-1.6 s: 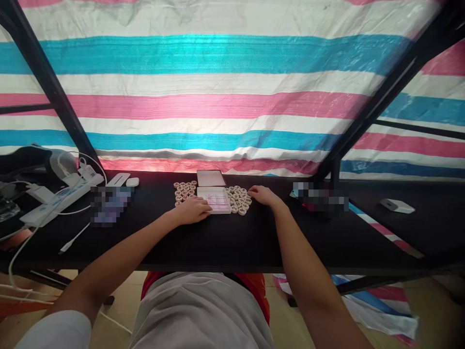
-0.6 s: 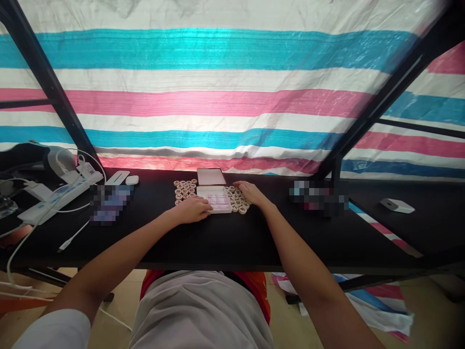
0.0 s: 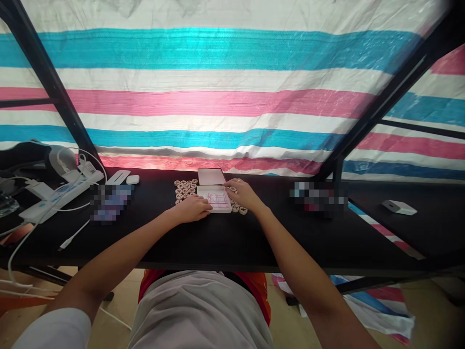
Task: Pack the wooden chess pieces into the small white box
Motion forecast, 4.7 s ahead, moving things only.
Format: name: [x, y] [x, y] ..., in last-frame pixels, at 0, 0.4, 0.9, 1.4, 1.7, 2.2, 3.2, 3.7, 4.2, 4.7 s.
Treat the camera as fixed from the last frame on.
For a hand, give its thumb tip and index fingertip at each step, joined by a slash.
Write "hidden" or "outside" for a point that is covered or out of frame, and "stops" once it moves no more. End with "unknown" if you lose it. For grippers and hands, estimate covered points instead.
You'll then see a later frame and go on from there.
folded pink and white chessboard sheet: [217, 199] [217, 199] [217, 199] [214, 201] [225, 186] [241, 183] stops
right hand: [227, 189]/[221, 186] [237, 184]/[231, 182] [224, 190]/[219, 190] [212, 199]/[215, 200] [230, 178]/[230, 179] [248, 183]/[249, 179] [226, 189]/[222, 189] [250, 191]/[251, 190] [246, 192]/[248, 191] [246, 192]/[248, 191]

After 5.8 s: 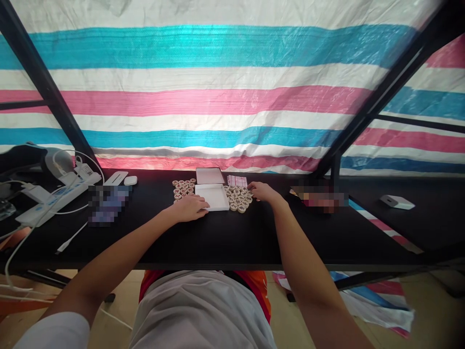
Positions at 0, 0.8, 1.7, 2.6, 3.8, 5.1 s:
round wooden chess piece: [250, 192] [250, 192] [250, 192] [220, 187] [210, 196] [197, 194]
left hand: [207, 211]/[208, 210] [207, 211]/[208, 210] [207, 211]/[209, 210] [211, 205]/[210, 199] [207, 200]/[208, 197] [200, 194]/[199, 193]
right hand: [253, 193]/[247, 190] [249, 195]/[249, 192] [249, 195]/[250, 192] [219, 193]/[218, 186] [211, 201]/[212, 194] [219, 193]/[212, 193]

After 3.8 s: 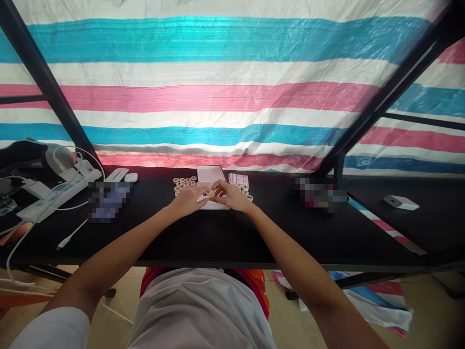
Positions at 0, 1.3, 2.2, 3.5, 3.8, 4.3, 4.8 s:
round wooden chess piece: [211, 194] [197, 192] [202, 197] [203, 188] stops
left hand: [208, 198]/[209, 195] [200, 193]/[199, 192] [205, 201]/[206, 205] [209, 204]/[206, 199] [209, 203]/[209, 197] [211, 200]/[210, 191] [212, 199]/[210, 190]
right hand: [212, 199]/[213, 192] [220, 192]/[212, 191] stops

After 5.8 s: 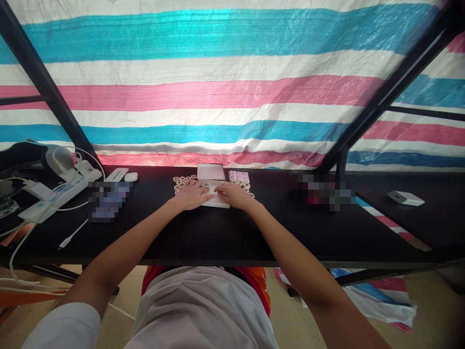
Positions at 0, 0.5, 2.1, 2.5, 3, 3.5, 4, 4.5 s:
left hand: [212, 195]/[210, 190] [212, 194]/[208, 190] [211, 207]/[214, 205] stops
right hand: [220, 193]/[214, 192] [219, 193]/[213, 192] [332, 199]/[345, 190] [331, 201]/[345, 192] [330, 200]/[345, 191] [344, 198]/[363, 189] [253, 181]/[251, 178] [248, 183]/[248, 183]

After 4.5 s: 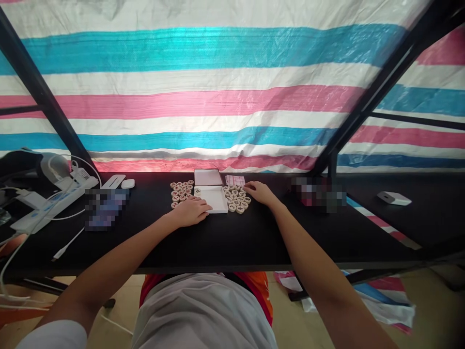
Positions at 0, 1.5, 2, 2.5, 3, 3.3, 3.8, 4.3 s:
round wooden chess piece: [245, 188] [225, 186] [212, 199] [206, 198] [201, 196] stops
left hand: [208, 213]/[211, 211] [209, 213]/[211, 211] [211, 212]/[213, 208] [212, 212]/[210, 206] [209, 206]/[201, 204] [213, 215]/[214, 211] stops
right hand: [245, 188]/[245, 188] [227, 190]/[226, 187] [216, 202]/[213, 203] [220, 201]/[214, 201] [220, 200]/[214, 200] [243, 185]/[237, 183] [243, 193]/[245, 190] [244, 192]/[244, 191]

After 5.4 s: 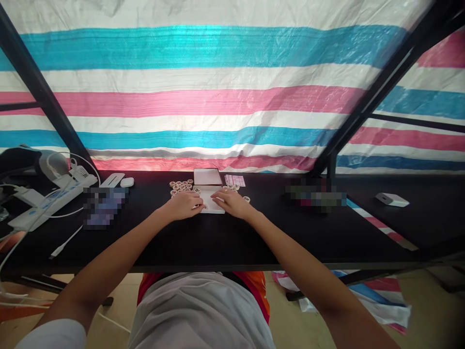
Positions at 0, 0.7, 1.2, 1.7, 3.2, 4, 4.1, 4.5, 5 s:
round wooden chess piece: [204, 206] hidden hidden hidden [201, 192] [202, 192] hidden hidden hidden
left hand: [206, 207]/[202, 209] [211, 213]/[208, 207] [210, 213]/[206, 206] [208, 211]/[201, 206] [206, 207]/[203, 201] [206, 206]/[204, 198] [208, 204]/[207, 196] [207, 203]/[204, 198] [207, 205]/[203, 197]

